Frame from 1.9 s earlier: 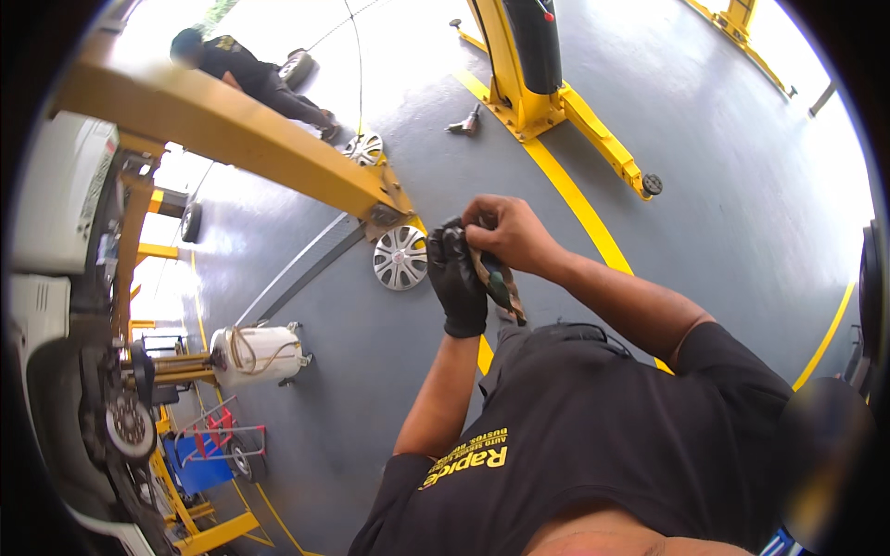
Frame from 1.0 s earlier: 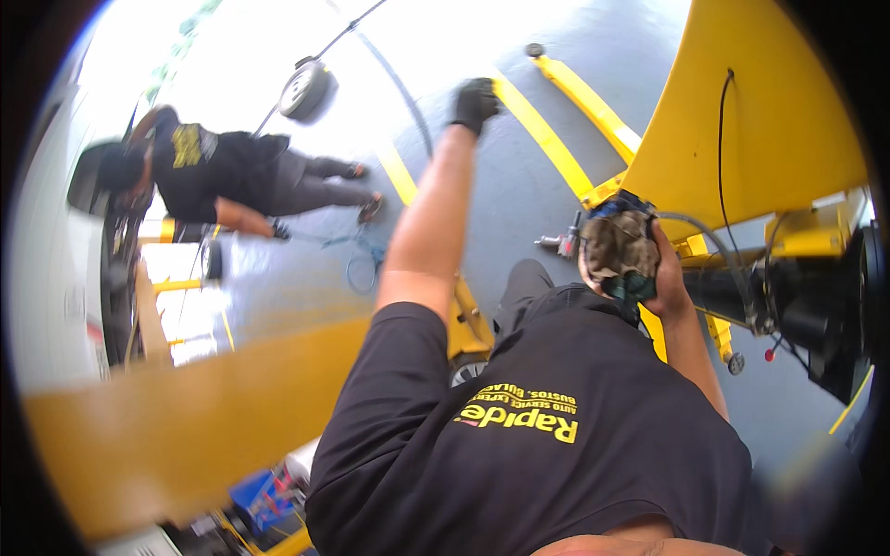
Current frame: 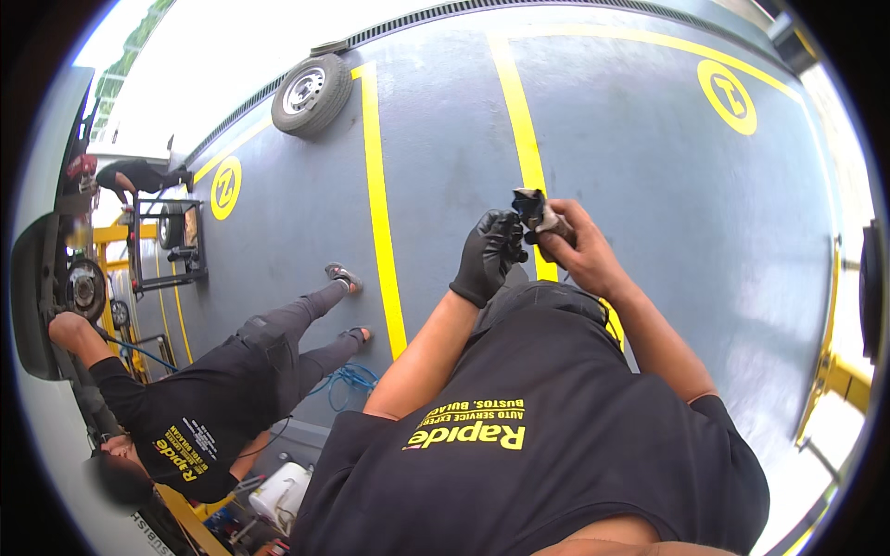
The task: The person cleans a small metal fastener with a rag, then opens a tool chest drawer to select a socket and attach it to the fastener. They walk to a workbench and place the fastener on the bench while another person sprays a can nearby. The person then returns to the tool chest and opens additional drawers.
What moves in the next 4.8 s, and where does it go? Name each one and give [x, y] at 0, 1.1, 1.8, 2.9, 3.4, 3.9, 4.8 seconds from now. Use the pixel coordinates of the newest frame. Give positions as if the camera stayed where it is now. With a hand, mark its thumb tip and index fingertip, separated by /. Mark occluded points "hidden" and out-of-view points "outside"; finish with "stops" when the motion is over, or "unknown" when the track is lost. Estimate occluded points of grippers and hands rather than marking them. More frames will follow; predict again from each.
multicolored cloth rag: [542, 222] outside outside [153, 50] [133, 101] [120, 142] [111, 208]
left hand: [497, 215]/[507, 220] outside outside [152, 57]/[151, 59] [133, 102]/[133, 102] [119, 145]/[116, 145] [107, 211]/[109, 209]
right hand: [551, 234]/[548, 210] outside outside [154, 49]/[153, 52] [134, 100]/[133, 101] [118, 146]/[118, 148] [108, 210]/[111, 213]

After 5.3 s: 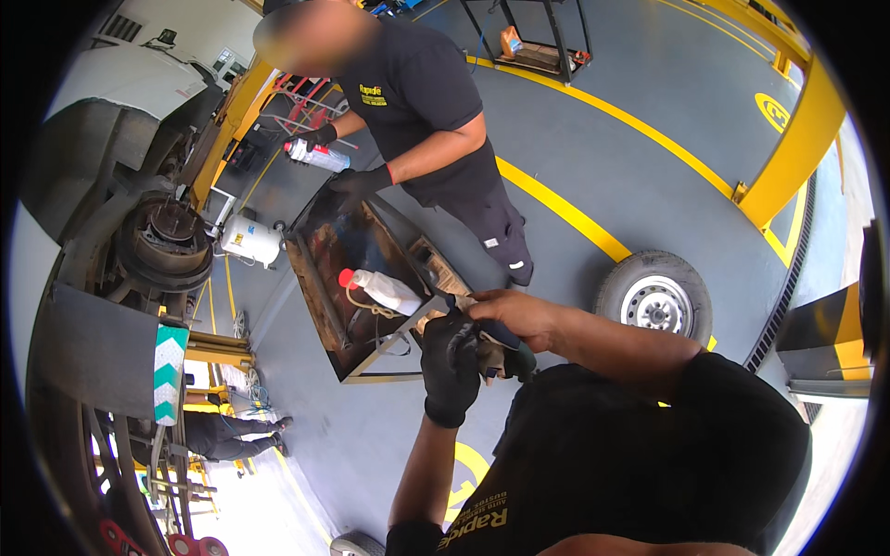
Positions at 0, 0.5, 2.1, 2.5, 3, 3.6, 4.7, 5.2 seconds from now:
multicolored cloth rag: [501, 347] [448, 263] [417, 285] [389, 279] [394, 254] [440, 270] [377, 287] [327, 275]
small metal fastener: hidden [395, 288] [397, 298] [366, 279] [352, 255] [325, 273] [296, 284] [295, 277]
left hand: [465, 335]/[461, 324] [373, 300]/[380, 282] [385, 297]/[397, 288] [358, 284]/[368, 277] [345, 264]/[347, 254] [323, 287]/[317, 277] [301, 291]/[302, 279] [295, 290]/[296, 274]
right hand: [463, 319]/[451, 318] [439, 263]/[434, 255] [398, 288]/[389, 280] [370, 276]/[362, 268] [374, 244]/[369, 239] [418, 261]/[417, 260] [321, 291]/[308, 285] [301, 276]/[302, 268]

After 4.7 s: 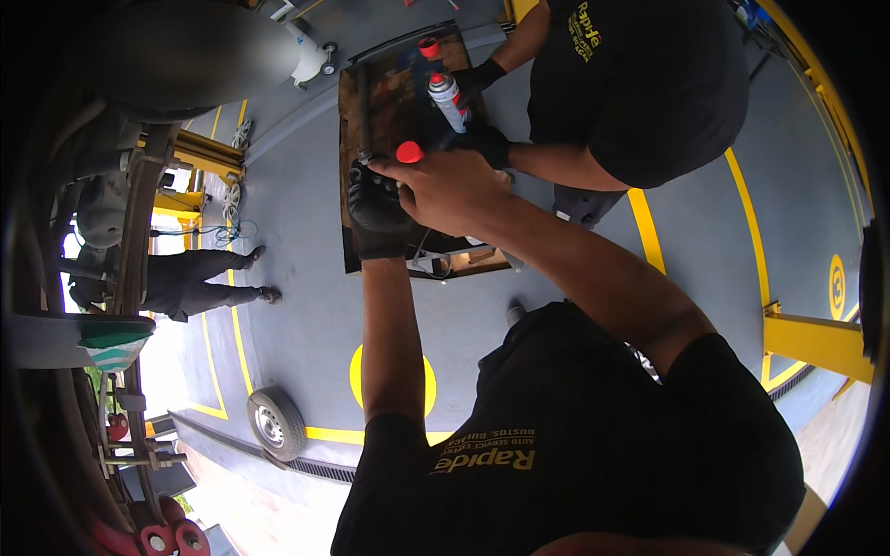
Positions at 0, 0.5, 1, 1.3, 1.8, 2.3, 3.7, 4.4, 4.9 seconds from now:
multicolored cloth rag: [487, 229] [425, 176] [425, 178] [427, 180] [426, 186] [423, 192] [466, 232] [614, 310] [619, 302]
small metal fastener: [364, 158] [372, 153] [374, 149] [371, 160] [367, 167] [370, 163] [364, 188] [373, 148] hidden
left hand: [367, 172]/[377, 156] [361, 169]/[373, 147] [387, 168]/[380, 151] [383, 174]/[380, 160] [366, 184]/[379, 164] [383, 180]/[380, 156] [351, 194]/[363, 180] [360, 154]/[377, 143] [388, 156]/[419, 139]
right hand: [407, 195]/[386, 173] [386, 159]/[389, 146] [381, 160]/[383, 147] [382, 165]/[381, 154] [380, 167]/[379, 160] [381, 168]/[382, 156] [424, 197]/[421, 194] [616, 283]/[608, 279] [619, 276]/[613, 280]

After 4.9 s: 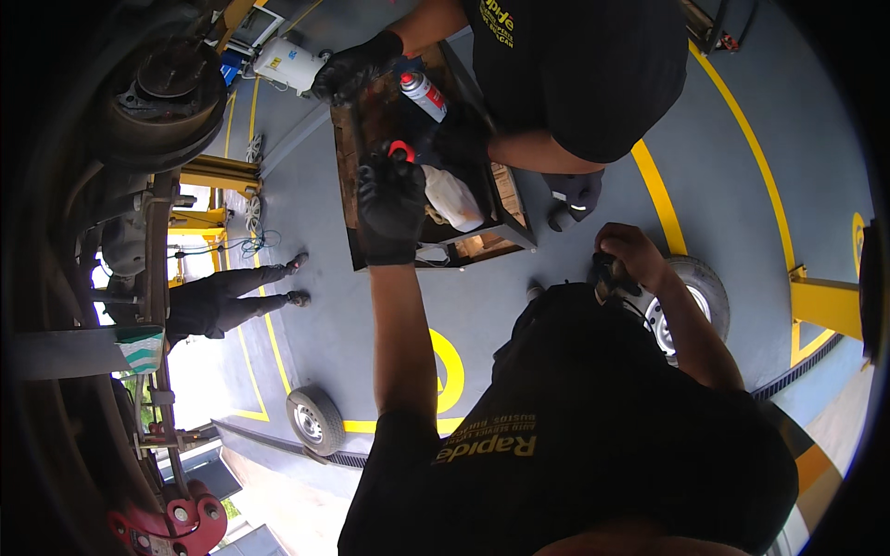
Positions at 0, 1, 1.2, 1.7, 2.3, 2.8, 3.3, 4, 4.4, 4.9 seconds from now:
multicolored cloth rag: [609, 275] [650, 260] [642, 269] [646, 269] [625, 256] [586, 248] [594, 255] [601, 258] stops
left hand: [359, 165]/[383, 145] [808, 411]/[841, 390] [810, 408]/[845, 389] unknown
right hand: [606, 248]/[602, 253] [646, 268]/[646, 258] [643, 265]/[635, 244] [642, 253]/[636, 245] [621, 226]/[617, 231] [571, 217]/[565, 222] [583, 224]/[578, 228] [590, 227]/[586, 230] [595, 230]/[590, 234] [596, 234]/[591, 237]

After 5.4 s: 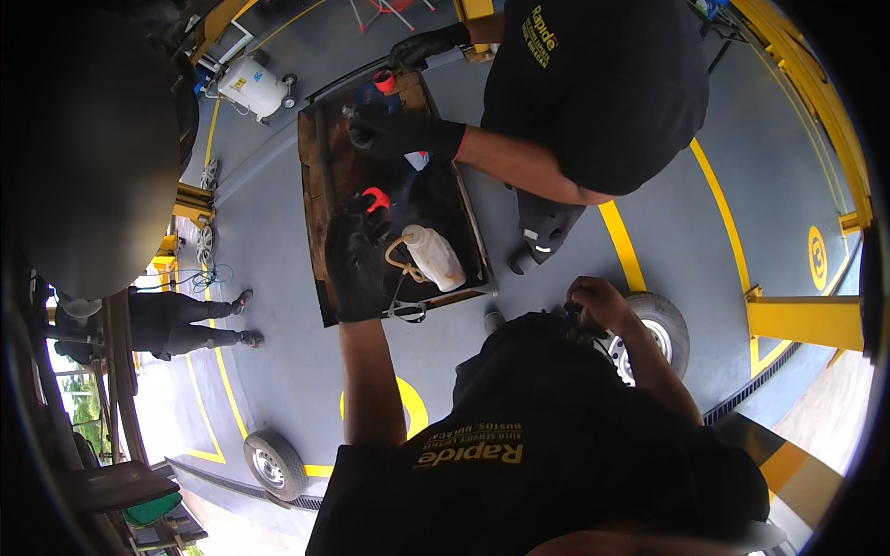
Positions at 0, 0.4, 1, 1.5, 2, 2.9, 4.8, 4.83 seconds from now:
multicolored cloth rag: [581, 322] [570, 321] [569, 319] [575, 321] [576, 328] [585, 327] [612, 330] [613, 327]
left hand: [352, 220]/[356, 196] [390, 158]/[393, 141] [362, 170]/[358, 154] [344, 145]/[343, 130] [324, 151]/[324, 136] [329, 163]/[325, 154] [386, 277]/[380, 277] [403, 270]/[396, 270]
right hand: [576, 297]/[570, 299] [562, 297]/[557, 301] [559, 294]/[555, 298] [568, 294]/[563, 297] [570, 304]/[566, 306] [576, 303]/[571, 306] [612, 289]/[605, 290] [615, 288]/[607, 288]

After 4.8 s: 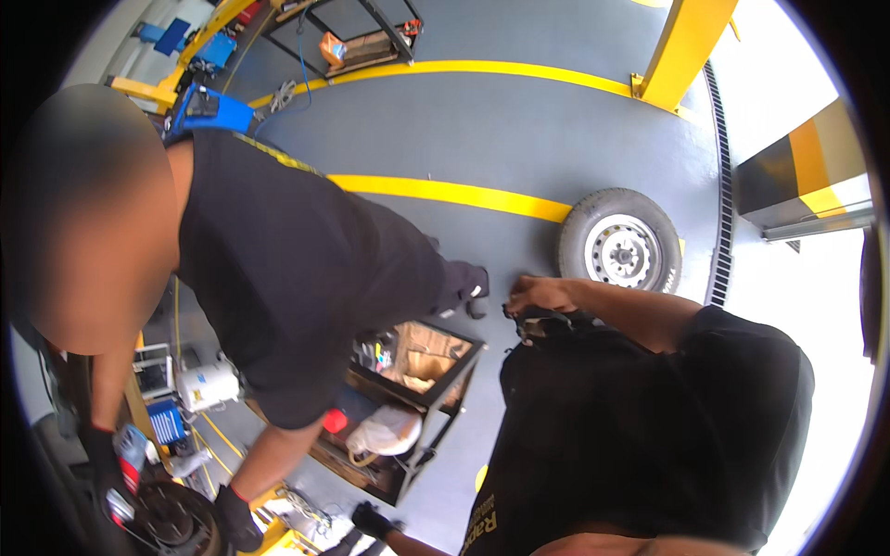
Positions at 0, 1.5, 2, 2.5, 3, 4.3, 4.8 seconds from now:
multicolored cloth rag: [540, 325] [306, 67] [224, 102] [224, 64] [230, 46] [193, 114] [193, 114]
small metal fastener: hidden [240, 84] [197, 86] [194, 67] [206, 48] [216, 62] [227, 64]
left hand: [388, 439]/[386, 442] [236, 90]/[236, 84] [194, 87]/[193, 86] [193, 67]/[195, 63] [204, 51]/[205, 48] [216, 61]/[216, 64] [226, 63]/[228, 64]
right hand: [504, 305]/[505, 304] [278, 48]/[275, 60] [202, 87]/[208, 88] [204, 66]/[211, 61] [212, 49]/[214, 48] [207, 85]/[209, 85] [223, 106]/[222, 108]

